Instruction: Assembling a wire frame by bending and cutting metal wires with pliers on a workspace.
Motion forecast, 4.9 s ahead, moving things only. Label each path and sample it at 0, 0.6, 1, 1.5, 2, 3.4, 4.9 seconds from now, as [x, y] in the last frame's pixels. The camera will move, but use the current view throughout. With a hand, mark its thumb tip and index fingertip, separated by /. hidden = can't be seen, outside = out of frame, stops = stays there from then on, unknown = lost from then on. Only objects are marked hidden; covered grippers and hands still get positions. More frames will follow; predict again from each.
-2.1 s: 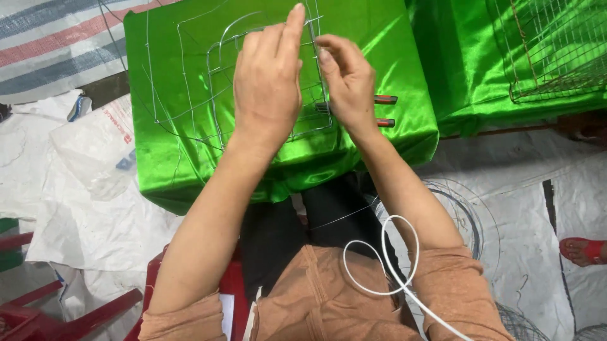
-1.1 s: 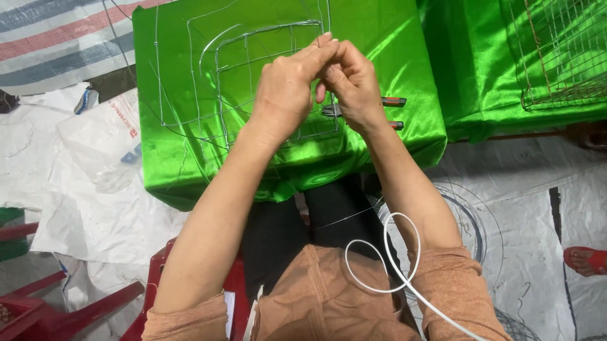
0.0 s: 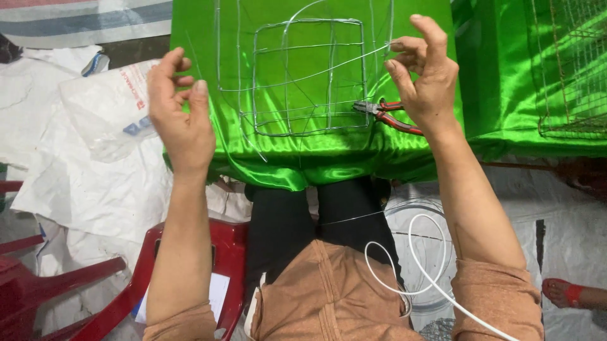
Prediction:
silver wire cage frame: [303, 68] [305, 65] [306, 64] [308, 59] [307, 56] [304, 58] [310, 54]
left hand: [204, 78]/[194, 58] [224, 74]/[228, 81] [253, 84]/[231, 66] [297, 79]/[292, 85] [309, 85]/[299, 83] [303, 78]/[297, 90] [311, 76]/[304, 85]
right hand: [386, 60]/[412, 23] [380, 50]/[380, 47] [392, 54]/[410, 23] [340, 83]/[338, 65] [318, 64]/[312, 43] [302, 117]/[300, 107] [353, 132]/[328, 120]

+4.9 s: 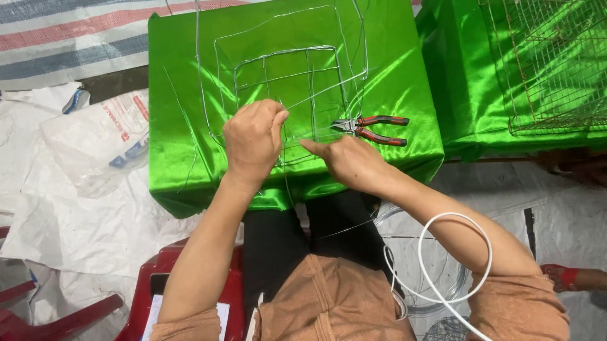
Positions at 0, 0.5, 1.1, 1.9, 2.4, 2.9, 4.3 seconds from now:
silver wire cage frame: [283, 83] [290, 84] [288, 76] [294, 80] [306, 84] [310, 83] [301, 84]
left hand: [285, 105]/[280, 112] [301, 113]/[298, 101] [298, 115]/[297, 109] [303, 126]/[303, 124] [306, 131]/[303, 115] [320, 124]/[318, 120] [308, 131]/[309, 135]
right hand: [332, 152]/[307, 142] [364, 179]/[337, 169] [288, 118]/[279, 111] [325, 142]/[328, 151] [337, 141]/[334, 154] [347, 142]/[346, 157] [331, 126]/[342, 129]

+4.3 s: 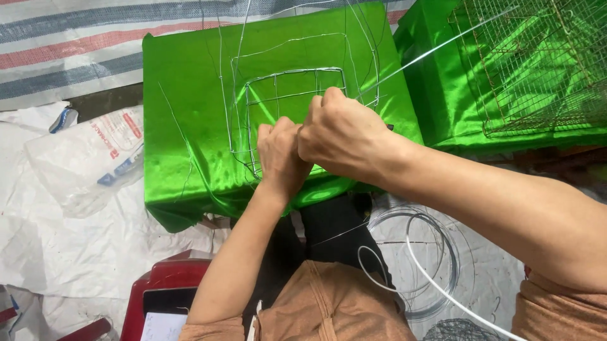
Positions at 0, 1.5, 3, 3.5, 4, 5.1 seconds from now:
silver wire cage frame: [296, 95] [295, 95] [306, 84] [312, 77] [298, 63] [287, 63]
red and black pliers: [387, 128] hidden hidden [359, 134] [356, 131] [341, 94]
left hand: [303, 138]/[304, 142] [315, 131]/[306, 149] [324, 108]/[320, 109] [313, 96]/[310, 100] [303, 99]/[304, 97] [298, 102]/[290, 113]
right hand: [325, 131]/[336, 133] [314, 126]/[348, 128] [341, 105]/[334, 103] [366, 147]/[369, 137] [375, 147]/[369, 136] [363, 101]/[348, 88]

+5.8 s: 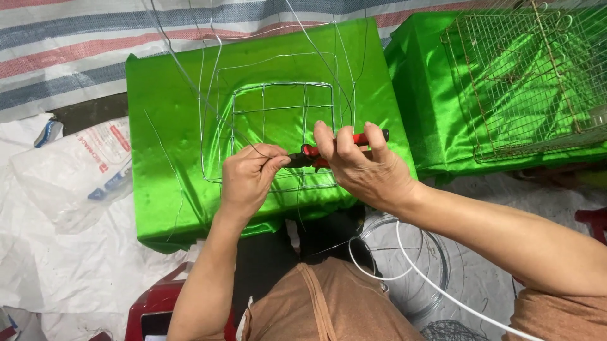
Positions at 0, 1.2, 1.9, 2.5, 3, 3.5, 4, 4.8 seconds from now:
red and black pliers: [324, 153] [327, 158] [348, 161] [371, 154] [376, 159] stops
left hand: [288, 156]/[283, 163] [291, 155]/[287, 168] [279, 148]/[271, 162] [284, 122]/[286, 116] [270, 123]/[275, 125] [280, 122]/[287, 132] [288, 131]/[288, 121] [281, 129]/[285, 133]
right hand: [363, 147]/[331, 135] [344, 146]/[336, 144] [374, 158]/[367, 156] [371, 172]/[377, 157] [302, 191]/[308, 176] [288, 169]/[282, 164] [286, 169]/[278, 165] [294, 187]/[290, 181]

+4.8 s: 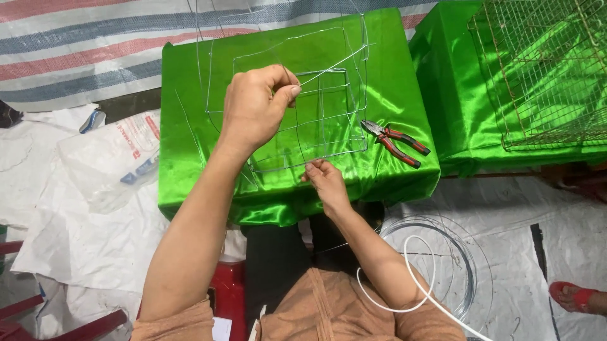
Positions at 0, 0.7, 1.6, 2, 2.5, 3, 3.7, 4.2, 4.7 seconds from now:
silver wire cage frame: [294, 87] [282, 98] [290, 98] [295, 96] [294, 93] [294, 90] [307, 101] [305, 98] [315, 100]
left hand: [294, 87]/[298, 91] [268, 49]/[264, 55] [315, 166]/[308, 155] [318, 159]/[317, 161] [321, 158]/[309, 162] [316, 153]/[307, 166] [324, 171]/[321, 184] [327, 173]/[324, 181] [321, 167]/[323, 170]
right hand: [308, 165]/[304, 159] [316, 165]/[312, 170] [317, 162]/[311, 170] [318, 165]/[312, 172] [319, 164]/[313, 167] [316, 165]/[311, 153] [340, 147]/[328, 142] [335, 128]/[319, 134] [327, 131]/[320, 130]

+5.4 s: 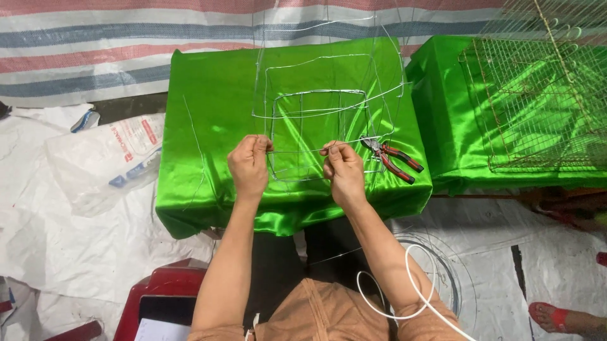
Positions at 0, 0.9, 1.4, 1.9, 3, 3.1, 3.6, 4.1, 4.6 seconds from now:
left hand: [261, 135]/[271, 143] [330, 128]/[332, 131] [329, 120]/[332, 123] [327, 174]/[329, 161] [336, 161]/[325, 173] [340, 166]/[328, 177] [340, 177]/[332, 188] [342, 183]/[330, 193] [339, 182]/[329, 193]
right hand: [334, 144]/[326, 147] [327, 146]/[322, 147] [343, 200]/[345, 190] [330, 172]/[328, 168] [333, 166]/[336, 164] [339, 173]/[340, 171] [339, 181]/[336, 174] [334, 182]/[325, 177] [334, 184]/[327, 190]

